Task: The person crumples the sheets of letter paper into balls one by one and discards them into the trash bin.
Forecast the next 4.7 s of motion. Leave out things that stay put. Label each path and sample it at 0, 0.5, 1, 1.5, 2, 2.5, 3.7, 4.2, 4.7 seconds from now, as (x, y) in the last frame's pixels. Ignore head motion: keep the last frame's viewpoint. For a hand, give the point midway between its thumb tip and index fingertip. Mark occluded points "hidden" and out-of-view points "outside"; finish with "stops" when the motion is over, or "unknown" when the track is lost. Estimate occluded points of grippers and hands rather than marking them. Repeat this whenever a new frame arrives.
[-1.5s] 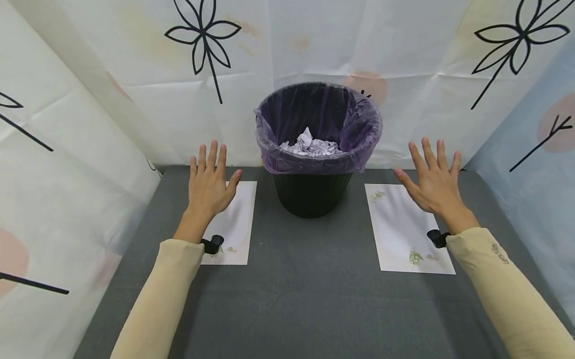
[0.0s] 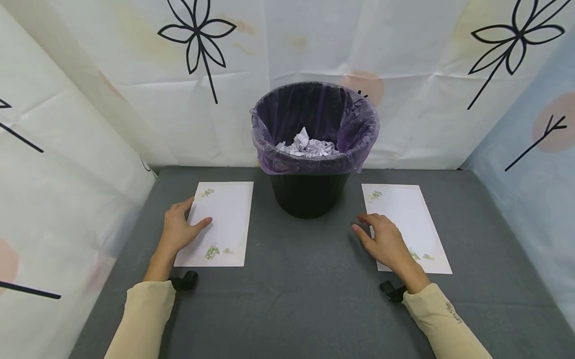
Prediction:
white letter paper with green floral print: (218, 222) (218, 223) (222, 225) (226, 229) (227, 229) (227, 232) (225, 233) (225, 229) (250, 224)
left hand: (198, 210) (192, 219) (196, 220) (200, 223) (201, 224) (201, 225) (200, 225) (200, 228) (216, 226)
right hand: (354, 223) (315, 234) (267, 236) (248, 229) (247, 227) (249, 224) (251, 226) (252, 228) (280, 232)

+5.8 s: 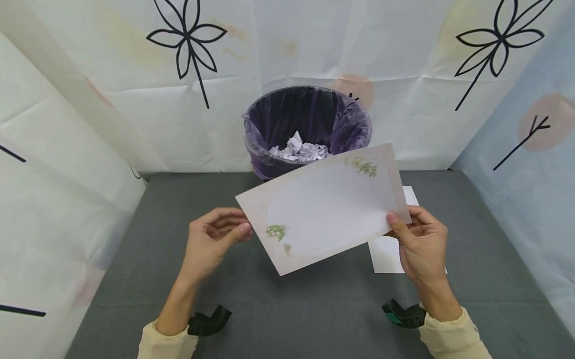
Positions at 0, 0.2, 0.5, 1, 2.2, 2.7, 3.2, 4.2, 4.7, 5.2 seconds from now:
left hand: (245, 224) (256, 225) (260, 221) (256, 207) (270, 205) (278, 209) (299, 214) (309, 210) stops
right hand: (388, 213) (390, 212) (390, 213) (389, 206) (362, 220) (350, 210) (342, 205) (345, 203) (348, 193) (339, 198)

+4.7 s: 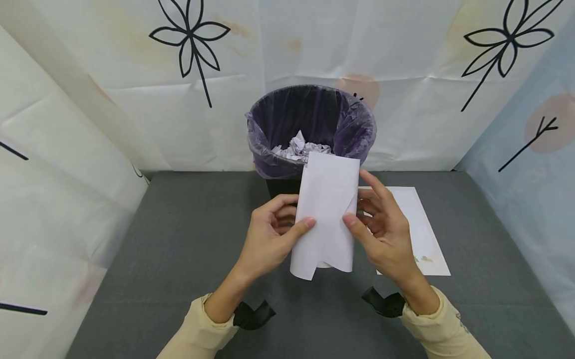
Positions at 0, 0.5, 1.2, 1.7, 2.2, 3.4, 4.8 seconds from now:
white letter paper with green floral print: (326, 213) (325, 217) (322, 219) (321, 216) (323, 218) (338, 200) (330, 201)
right hand: (353, 194) (343, 199) (346, 202) (346, 235) (344, 232) (346, 212) (353, 192)

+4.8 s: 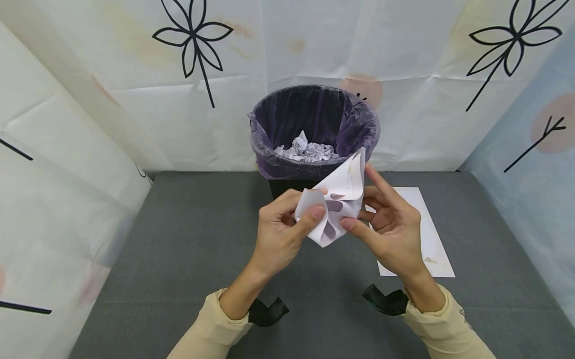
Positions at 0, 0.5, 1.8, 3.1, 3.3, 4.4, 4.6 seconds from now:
white letter paper with green floral print: (333, 201) (329, 208) (323, 208) (319, 208) (320, 208) (325, 204) (323, 203)
left hand: (322, 206) (326, 207) (319, 210) (315, 197) stops
right hand: (356, 193) (342, 207) (330, 221) (335, 215) (335, 215) (332, 210) (328, 215)

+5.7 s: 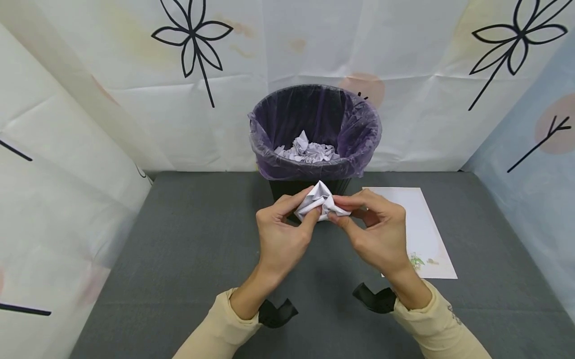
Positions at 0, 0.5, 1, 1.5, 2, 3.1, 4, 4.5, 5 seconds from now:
white letter paper with green floral print: (321, 201) (331, 199) (332, 203) (326, 211) (327, 214) (328, 203) (335, 203) stops
left hand: (318, 197) (327, 202) (324, 200) (317, 205) (320, 207) (322, 204) (332, 206) stops
right hand: (332, 209) (345, 202) (339, 212) (337, 227) (329, 225) (337, 214) (344, 210) (342, 194) (342, 205)

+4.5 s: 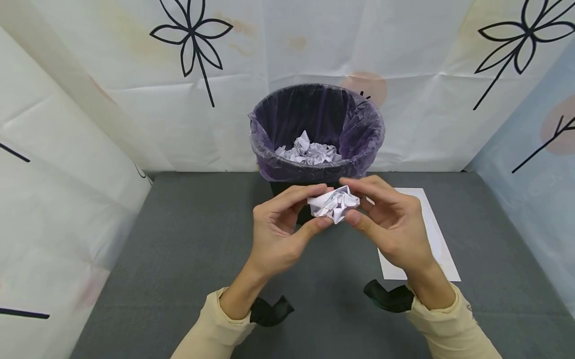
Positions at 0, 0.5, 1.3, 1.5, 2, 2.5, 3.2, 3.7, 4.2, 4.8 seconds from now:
white letter paper with green floral print: (334, 203) (337, 203) (337, 199) (334, 200) (330, 197) (332, 201) (334, 194) (329, 195) (326, 199) (325, 193)
left hand: (328, 206) (332, 206) (328, 200) (328, 201) (321, 193) (328, 204) (324, 195) (322, 195) (327, 197) (325, 193)
right hand: (345, 197) (345, 208) (338, 198) (335, 198) (330, 201) (337, 206) (336, 197) (327, 196) stops

